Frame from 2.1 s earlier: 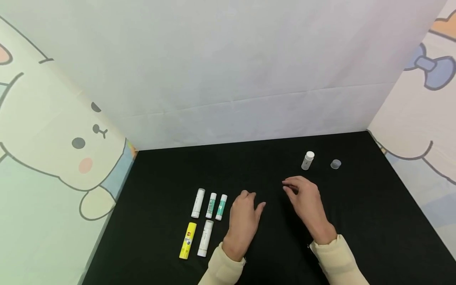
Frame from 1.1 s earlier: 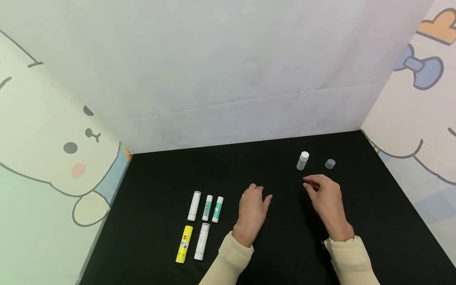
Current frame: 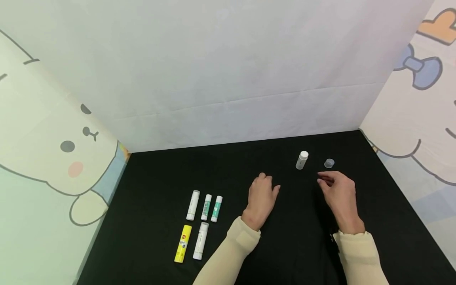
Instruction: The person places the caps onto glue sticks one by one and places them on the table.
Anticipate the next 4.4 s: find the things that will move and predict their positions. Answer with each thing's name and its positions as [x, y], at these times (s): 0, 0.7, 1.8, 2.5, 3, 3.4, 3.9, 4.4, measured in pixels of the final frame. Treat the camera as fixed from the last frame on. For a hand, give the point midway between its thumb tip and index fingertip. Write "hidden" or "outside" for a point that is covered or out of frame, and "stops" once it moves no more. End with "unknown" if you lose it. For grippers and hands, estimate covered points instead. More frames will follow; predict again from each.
left hand: [278, 185] [283, 178] [291, 170] [299, 166] [303, 164] stops
right hand: [323, 179] [329, 174] [337, 166] [337, 164] [334, 162] stops

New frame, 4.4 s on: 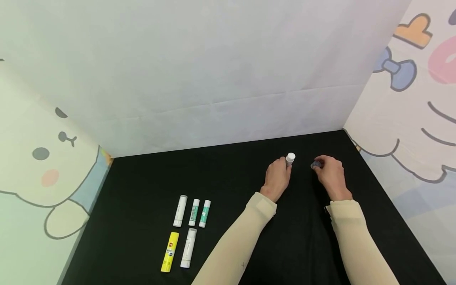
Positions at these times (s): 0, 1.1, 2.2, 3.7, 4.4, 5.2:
white glue stick: [289, 162] [282, 165] [273, 173] [260, 183] [254, 188] [249, 192]
clear plastic cap: [316, 165] [310, 165] [300, 164] [281, 170] [272, 174] [262, 181]
left hand: [291, 166] [283, 170] [275, 179] [261, 190] [256, 196] [250, 200]
right hand: [318, 164] [314, 164] [303, 163] [284, 170] [275, 174] [264, 181]

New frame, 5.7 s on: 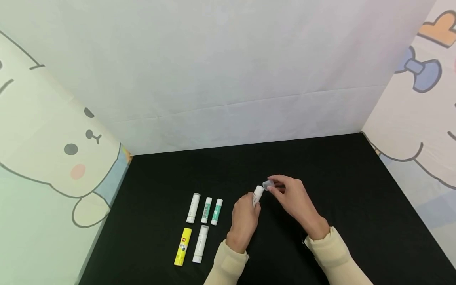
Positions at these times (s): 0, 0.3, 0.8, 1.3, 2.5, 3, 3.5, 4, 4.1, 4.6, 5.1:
white glue stick: [256, 196] [255, 198] [255, 202] [254, 206] [249, 211] [248, 211] [243, 212] [237, 216] [235, 218] [230, 224] [223, 230]
clear plastic cap: [268, 184] [264, 188] [262, 192] [259, 198] [253, 204] [252, 204] [247, 204] [240, 209] [239, 211] [233, 215] [227, 221]
left hand: [258, 205] [256, 207] [255, 211] [256, 212] [252, 220] [250, 219] [246, 220] [240, 225] [239, 227] [232, 233] [226, 239]
right hand: [270, 186] [266, 189] [263, 193] [259, 198] [255, 205] [253, 204] [247, 205] [240, 209] [239, 210] [231, 217] [225, 222]

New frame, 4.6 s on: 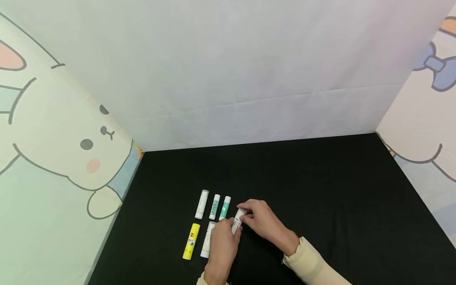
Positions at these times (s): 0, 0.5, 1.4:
white glue stick: [237, 221] [231, 227] [225, 235]
clear plastic cap: [241, 213] [234, 218] [227, 227]
left hand: [240, 231] [233, 236] [225, 247]
right hand: [239, 215] [233, 219] [225, 233]

